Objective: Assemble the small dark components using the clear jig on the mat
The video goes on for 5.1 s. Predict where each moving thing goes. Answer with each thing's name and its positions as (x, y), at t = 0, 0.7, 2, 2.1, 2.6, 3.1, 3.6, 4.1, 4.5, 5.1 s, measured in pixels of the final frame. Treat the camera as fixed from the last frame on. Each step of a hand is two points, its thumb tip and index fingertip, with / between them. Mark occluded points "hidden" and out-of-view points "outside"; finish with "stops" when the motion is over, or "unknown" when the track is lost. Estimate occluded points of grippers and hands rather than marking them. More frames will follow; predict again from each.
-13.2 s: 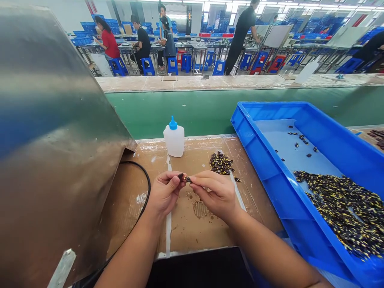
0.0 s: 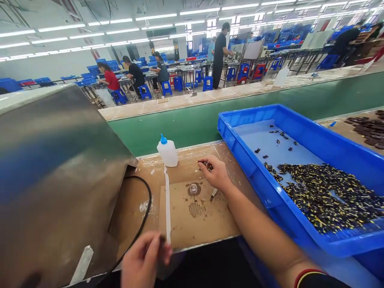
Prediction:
small dark round cap: (163, 238) (187, 178) (185, 179) (189, 183) (181, 172) (180, 175) (179, 178) (178, 182) (173, 179) (166, 179)
small black and gold clip: hidden (191, 172) (194, 167) (194, 167) (204, 157) (206, 156) (197, 177) (192, 184) stops
left hand: (168, 222)/(169, 231) (181, 184)/(186, 175) (186, 178)/(187, 180) (185, 177)/(185, 179) (174, 175)/(176, 173) (179, 173)/(183, 177) (177, 182)/(183, 181) (179, 185)/(178, 181) (175, 182)/(172, 181) (165, 181)/(164, 181)
right hand: (200, 164)/(199, 163) (192, 172)/(191, 173) (193, 169)/(194, 171) (192, 168)/(195, 169) (203, 158)/(204, 156) (207, 156)/(205, 155) (198, 178)/(195, 177) (198, 183)/(191, 185) (197, 183)/(191, 186) (198, 183)/(194, 184)

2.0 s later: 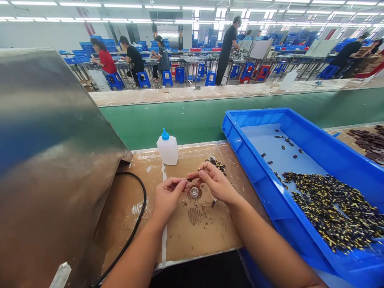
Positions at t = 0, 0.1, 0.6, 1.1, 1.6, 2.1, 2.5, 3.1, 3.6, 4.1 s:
small dark round cap: (187, 182) (191, 186) (180, 172) (180, 176) (179, 180) (178, 185) (174, 183) (166, 182) (168, 184) (175, 182)
small black and gold clip: (199, 170) (198, 169) (209, 158) (213, 158) (201, 182) (194, 188) (194, 188) (195, 187) (193, 184) (189, 183)
left hand: (189, 181)/(188, 182) (187, 180)/(186, 181) (173, 174)/(175, 173) (179, 173)/(182, 178) (176, 183)/(182, 182) (179, 188)/(177, 183) (176, 186)/(171, 183) (166, 185)/(163, 183) (168, 186)/(166, 185) (176, 185)/(173, 180)
right hand: (198, 173)/(198, 173) (198, 171)/(199, 172) (209, 160)/(208, 157) (215, 159)/(211, 156) (202, 183)/(199, 181) (200, 188)/(192, 189) (199, 187)/(192, 190) (201, 187)/(195, 188) (197, 185)/(196, 184) (193, 185)/(191, 184)

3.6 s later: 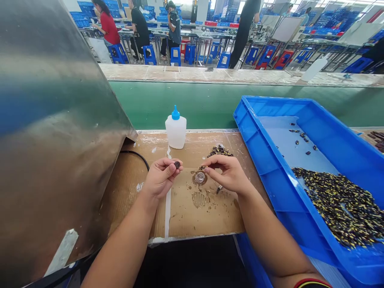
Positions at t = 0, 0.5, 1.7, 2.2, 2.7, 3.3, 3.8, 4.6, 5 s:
small dark round cap: (177, 165) (184, 164) (190, 166) (188, 167) (189, 167) (190, 167) (190, 165) stops
small black and gold clip: (202, 168) (198, 166) (196, 167) (193, 169) (194, 169) (193, 169) (194, 166) stops
left hand: (177, 167)/(173, 166) (185, 166)/(181, 161) (191, 168)/(186, 164) (189, 168)/(186, 165) (190, 168)/(188, 165) (191, 169)/(188, 165) (191, 166)/(188, 163) (193, 171)/(194, 164) (192, 168)/(192, 164)
right hand: (205, 169)/(204, 168) (203, 169)/(201, 167) (198, 170)/(198, 168) (197, 173)/(196, 172) (197, 173)/(197, 172) (197, 172)/(196, 171) (197, 171)/(196, 170) (200, 167)/(199, 170) (199, 168)/(198, 170)

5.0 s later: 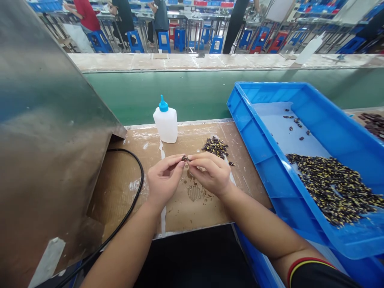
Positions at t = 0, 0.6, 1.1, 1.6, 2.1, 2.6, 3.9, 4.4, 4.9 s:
right hand: (192, 163)/(190, 166) (187, 168)/(185, 173) (185, 170)/(184, 176) (190, 162)/(183, 158) (193, 157)/(190, 156) (191, 160)/(190, 159) (191, 159)/(188, 157) (186, 160)/(187, 158) (186, 160)/(191, 156)

